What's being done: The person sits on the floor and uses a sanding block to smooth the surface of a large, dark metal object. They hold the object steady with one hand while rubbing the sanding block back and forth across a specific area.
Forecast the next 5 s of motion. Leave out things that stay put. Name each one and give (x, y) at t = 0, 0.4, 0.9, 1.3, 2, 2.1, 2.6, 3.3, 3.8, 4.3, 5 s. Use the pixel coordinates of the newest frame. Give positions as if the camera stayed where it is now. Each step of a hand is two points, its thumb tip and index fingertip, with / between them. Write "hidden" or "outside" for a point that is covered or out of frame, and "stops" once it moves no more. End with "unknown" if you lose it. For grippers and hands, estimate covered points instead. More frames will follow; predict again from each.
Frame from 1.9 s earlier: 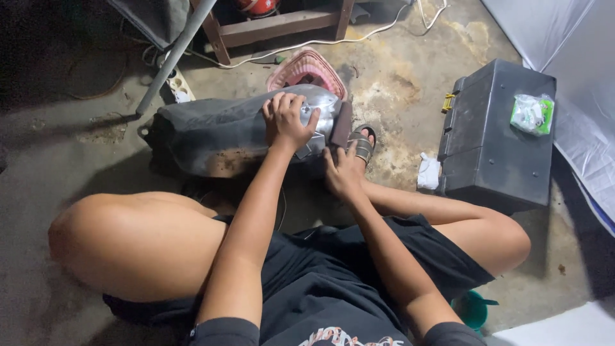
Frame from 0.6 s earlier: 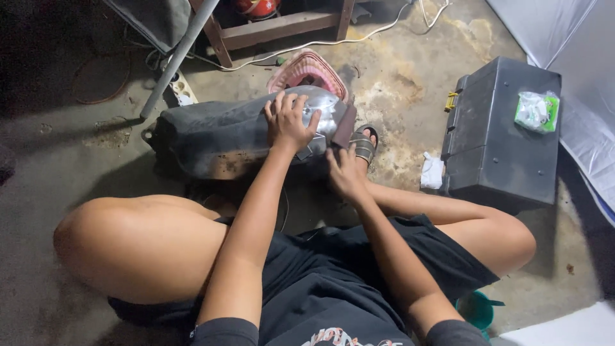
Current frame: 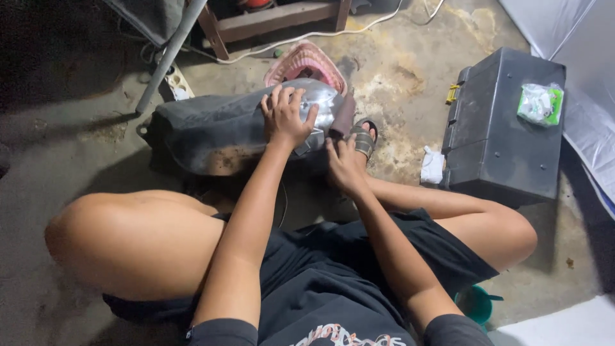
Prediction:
right hand: (326, 139)/(332, 143) (324, 145)/(332, 149) (329, 131)/(337, 135) (328, 130)/(339, 130) (326, 135)/(336, 135) (321, 146)/(332, 147) (325, 135)/(339, 133) (325, 135)/(341, 130) (320, 142)/(339, 135) (318, 154)/(338, 155) (322, 139)/(341, 132)

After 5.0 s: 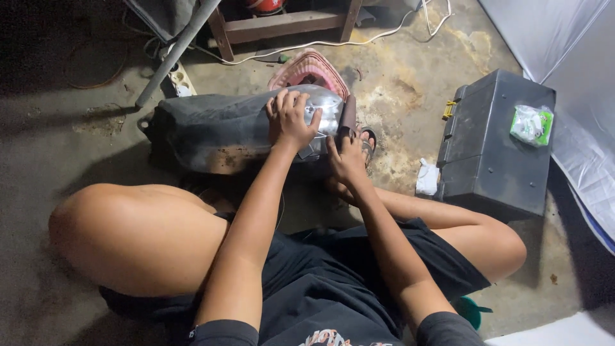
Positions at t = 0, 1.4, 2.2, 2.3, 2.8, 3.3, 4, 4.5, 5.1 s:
left hand: (320, 111)/(308, 97) (316, 111)/(303, 95) (326, 120)/(309, 98) (326, 116)/(309, 93) (329, 126)/(318, 95) (333, 124)/(321, 93) (331, 122)/(320, 94) stops
right hand: (324, 141)/(342, 135) (325, 132)/(337, 137) (330, 140)/(342, 142) (324, 144)/(337, 147) (330, 134)/(343, 136) (325, 142)/(339, 145) (328, 141)/(344, 136) (332, 136)/(344, 135) (336, 134)/(348, 130)

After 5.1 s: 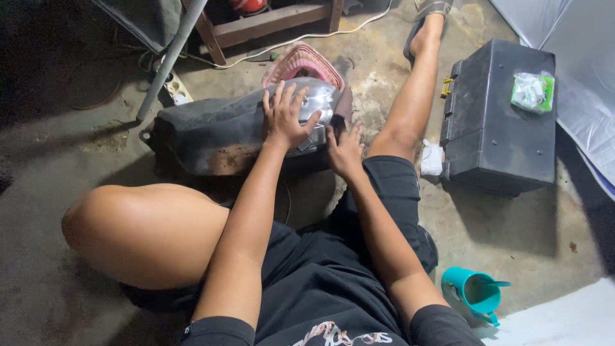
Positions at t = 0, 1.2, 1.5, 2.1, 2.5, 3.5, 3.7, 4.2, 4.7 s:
brown folded sandpaper: (342, 108) (342, 114) (344, 103) (344, 119) (343, 113) (344, 115) (342, 102) (342, 106) (351, 94)
right hand: (327, 126)/(341, 121) (320, 137)/(337, 135) (324, 129)/(340, 126) (320, 139)/(335, 139) (322, 134)/(339, 133) (337, 135)/(345, 132) (343, 120)/(358, 118) (341, 127)/(362, 126) (374, 88)/(356, 104)

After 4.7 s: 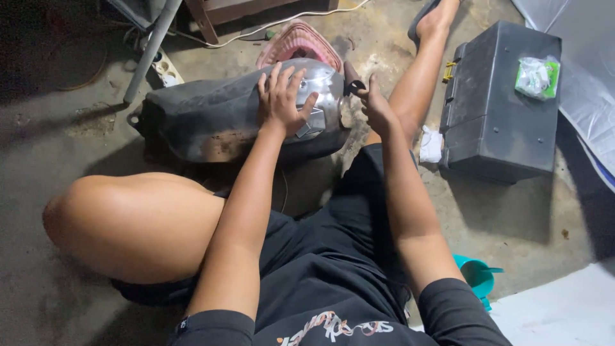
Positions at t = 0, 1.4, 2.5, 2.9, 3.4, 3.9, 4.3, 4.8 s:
brown folded sandpaper: (353, 79) (343, 86) (348, 84) (350, 81) (349, 85) (347, 84) (342, 90) (341, 89)
left hand: (317, 96)/(305, 73) (318, 96)/(305, 74) (319, 96)/(306, 73) (320, 94)/(303, 62) stops
right hand: (377, 73)/(357, 89) (324, 99)/(340, 105) (324, 101)/(342, 105) (328, 92)/(345, 110) (322, 96)/(341, 111) (322, 99)/(338, 112) (321, 113)/(334, 114) (321, 118)/(336, 116)

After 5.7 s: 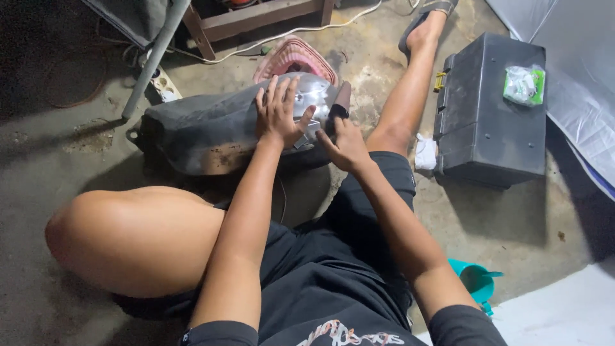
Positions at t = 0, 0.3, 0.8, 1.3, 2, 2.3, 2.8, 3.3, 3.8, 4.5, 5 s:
brown folded sandpaper: (340, 101) (346, 91) (343, 90) (342, 98) (348, 89) (349, 91) (350, 103) (356, 100) (355, 90) (342, 94) (345, 90)
right hand: (319, 126)/(334, 123) (322, 115)/(337, 110) (319, 124)/(339, 118) (320, 127)/(340, 122) (326, 110)/(343, 108) (329, 112)/(343, 113) (347, 108)/(343, 106) (360, 109)/(360, 101) (360, 103)/(355, 100) (347, 113)/(339, 112) (349, 111)/(341, 108)

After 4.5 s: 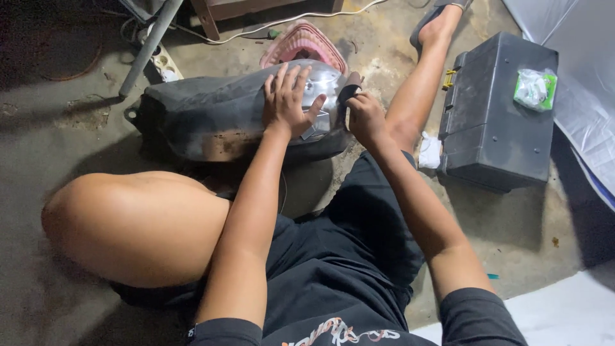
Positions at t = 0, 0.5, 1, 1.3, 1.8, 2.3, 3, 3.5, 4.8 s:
brown folded sandpaper: (350, 88) (353, 86) (357, 80) (352, 87) (349, 88) (348, 89) (345, 85) (344, 73) (344, 75)
left hand: (322, 96)/(308, 66) (322, 96)/(308, 67) (321, 96)/(306, 67) (322, 96)/(307, 66) (321, 97)/(306, 67) (322, 97)/(306, 67) (322, 96)/(305, 68) (323, 97)/(308, 69) (305, 87)/(299, 63)
right hand: (353, 109)/(346, 107) (355, 106)/(347, 103) (357, 97)/(350, 96) (355, 108)/(346, 105) (351, 109)/(343, 107) (348, 120)/(341, 111) (330, 104)/(336, 104) (333, 88)/(337, 93) (326, 66)/(343, 74)

